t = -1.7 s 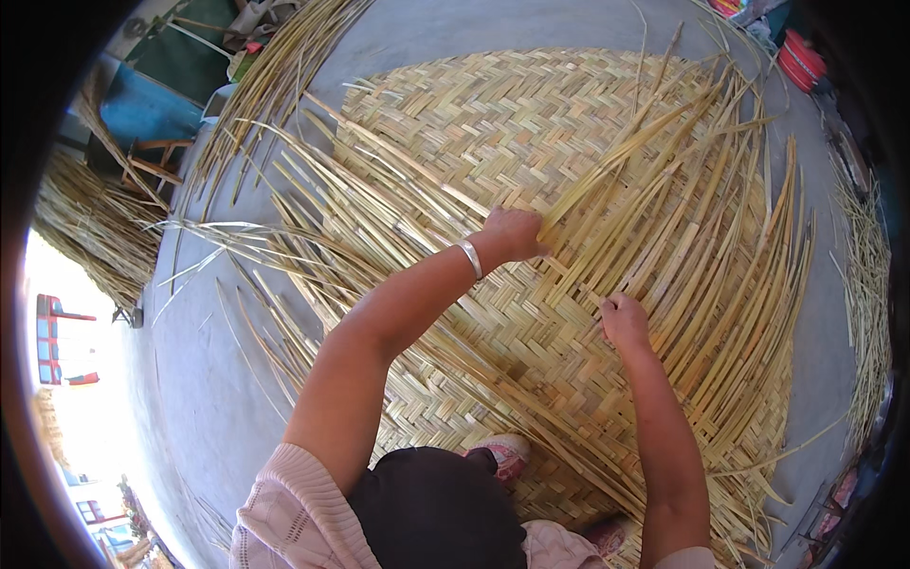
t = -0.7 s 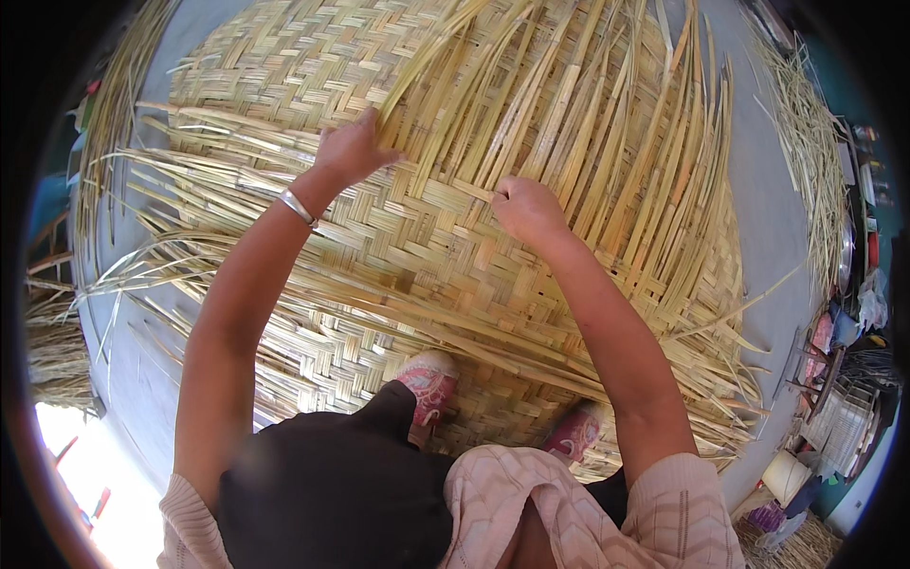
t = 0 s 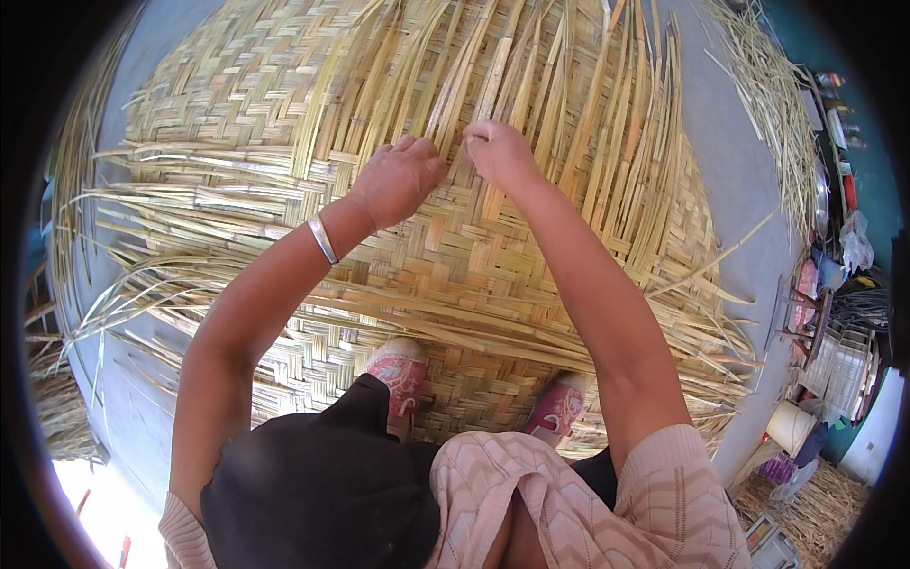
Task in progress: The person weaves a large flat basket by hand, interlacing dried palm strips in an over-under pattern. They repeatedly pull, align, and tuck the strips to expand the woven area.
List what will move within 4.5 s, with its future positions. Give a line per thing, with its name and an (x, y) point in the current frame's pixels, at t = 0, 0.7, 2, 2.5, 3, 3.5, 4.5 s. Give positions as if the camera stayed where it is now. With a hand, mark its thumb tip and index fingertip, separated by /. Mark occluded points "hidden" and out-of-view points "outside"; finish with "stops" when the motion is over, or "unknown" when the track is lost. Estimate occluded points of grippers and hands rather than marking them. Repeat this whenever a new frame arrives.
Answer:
long pale palm strip: (458, 74) (453, 86) (455, 86) (455, 86) (453, 83) (464, 87) (486, 86)
left hand: (427, 183)/(437, 174) (421, 192)/(404, 167) (429, 183)/(425, 172) (429, 151)/(421, 148) (430, 156)/(431, 146) (430, 157)/(428, 150) (446, 174)/(441, 145)
right hand: (471, 140)/(465, 137) (441, 125)/(445, 125) (471, 108)/(472, 104) (483, 106)/(487, 116) (444, 113)/(446, 116) (452, 117)/(454, 123) (472, 138)/(480, 136)

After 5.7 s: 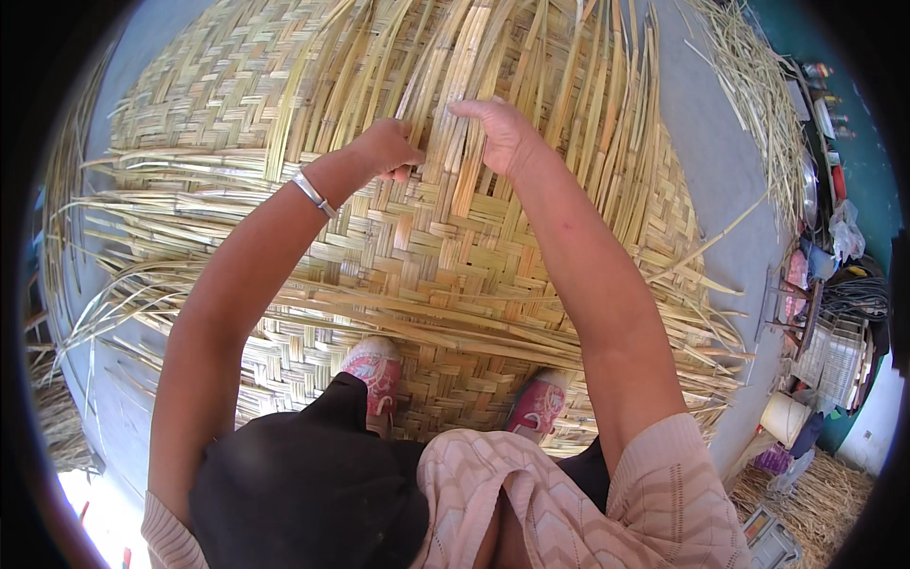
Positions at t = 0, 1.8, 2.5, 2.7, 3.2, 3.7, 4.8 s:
long pale palm strip: (464, 71) (496, 91) (443, 87) (444, 90) (431, 91) (431, 91) hidden
left hand: (420, 158)/(412, 152) (413, 160)/(402, 148) (356, 180)/(355, 145) (358, 187)/(356, 147) (342, 182)/(325, 145) (336, 191)/(321, 155) (571, 271)/(558, 254)
right hand: (447, 104)/(456, 98) (432, 142)/(440, 145) (421, 137)/(438, 143) (425, 178)/(433, 173) (422, 192)/(400, 167) (433, 206)/(410, 182) (617, 290)/(620, 286)

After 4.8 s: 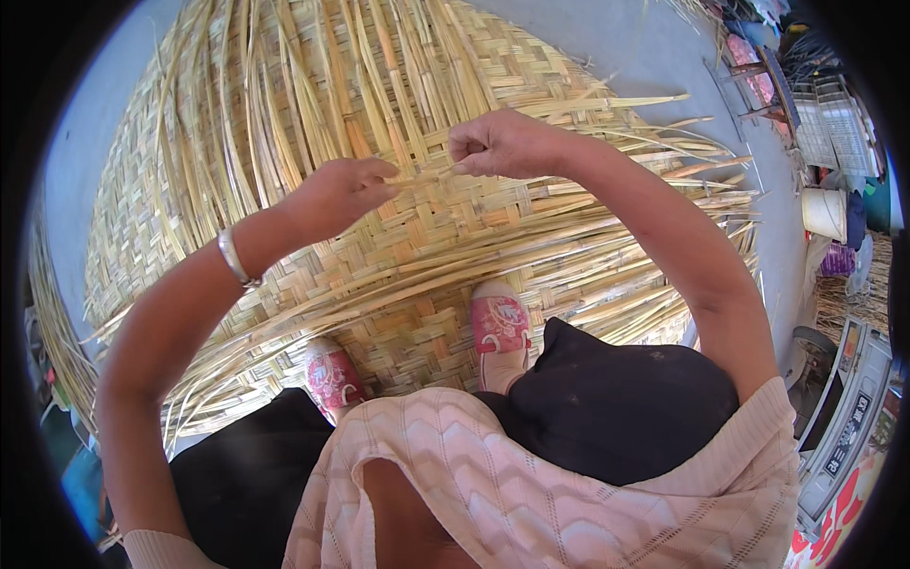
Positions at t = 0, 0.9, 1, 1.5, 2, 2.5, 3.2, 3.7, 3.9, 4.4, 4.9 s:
short palm strip: (424, 175) (375, 168) (270, 252) (371, 186) (384, 171) (381, 153) (376, 98) (366, 98) (369, 100) (373, 102) (388, 116)
left hand: (392, 188)/(389, 181) (367, 145)/(363, 154) (359, 140)/(355, 152) (410, 74)/(416, 100) (360, 207)/(366, 219) (336, 216)/(337, 226) (293, 141)/(288, 145) (295, 116)/(285, 128) (301, 117)/(287, 130) (300, 138)/(290, 152) (299, 116)/(302, 127)
right hand: (464, 170)/(472, 163) (403, 188)/(416, 186) (406, 203)/(415, 196) (362, 177)/(357, 186) (400, 151)/(392, 158) (396, 165)/(411, 185) (380, 104)/(383, 114) (356, 100)/(356, 106) (354, 99)/(353, 104) (359, 98)/(359, 104) (363, 102)/(354, 108)

